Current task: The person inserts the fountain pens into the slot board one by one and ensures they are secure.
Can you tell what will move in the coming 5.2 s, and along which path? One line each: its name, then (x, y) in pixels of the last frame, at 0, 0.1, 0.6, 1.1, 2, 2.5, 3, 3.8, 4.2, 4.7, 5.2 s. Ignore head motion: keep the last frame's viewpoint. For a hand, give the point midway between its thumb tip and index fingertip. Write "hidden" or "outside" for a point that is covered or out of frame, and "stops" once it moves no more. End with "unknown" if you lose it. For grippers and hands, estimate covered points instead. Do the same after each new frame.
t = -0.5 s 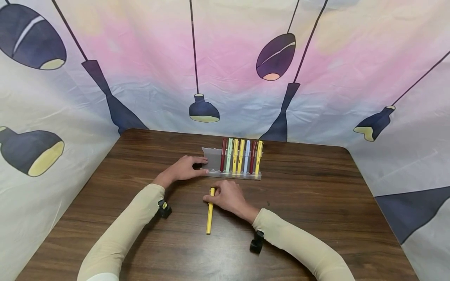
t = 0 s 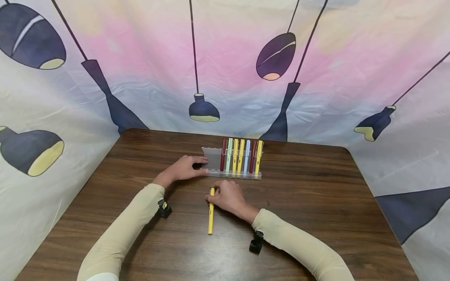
yellow fountain pen: (211, 211) (212, 211) (213, 212) (212, 212) (217, 212) (217, 211) (222, 202) (223, 175) (222, 166) (221, 154) (218, 153)
right hand: (202, 193) (203, 193) (205, 193) (204, 194) (206, 194) (207, 192) (212, 180) (216, 155) (215, 146) (216, 138) (213, 137)

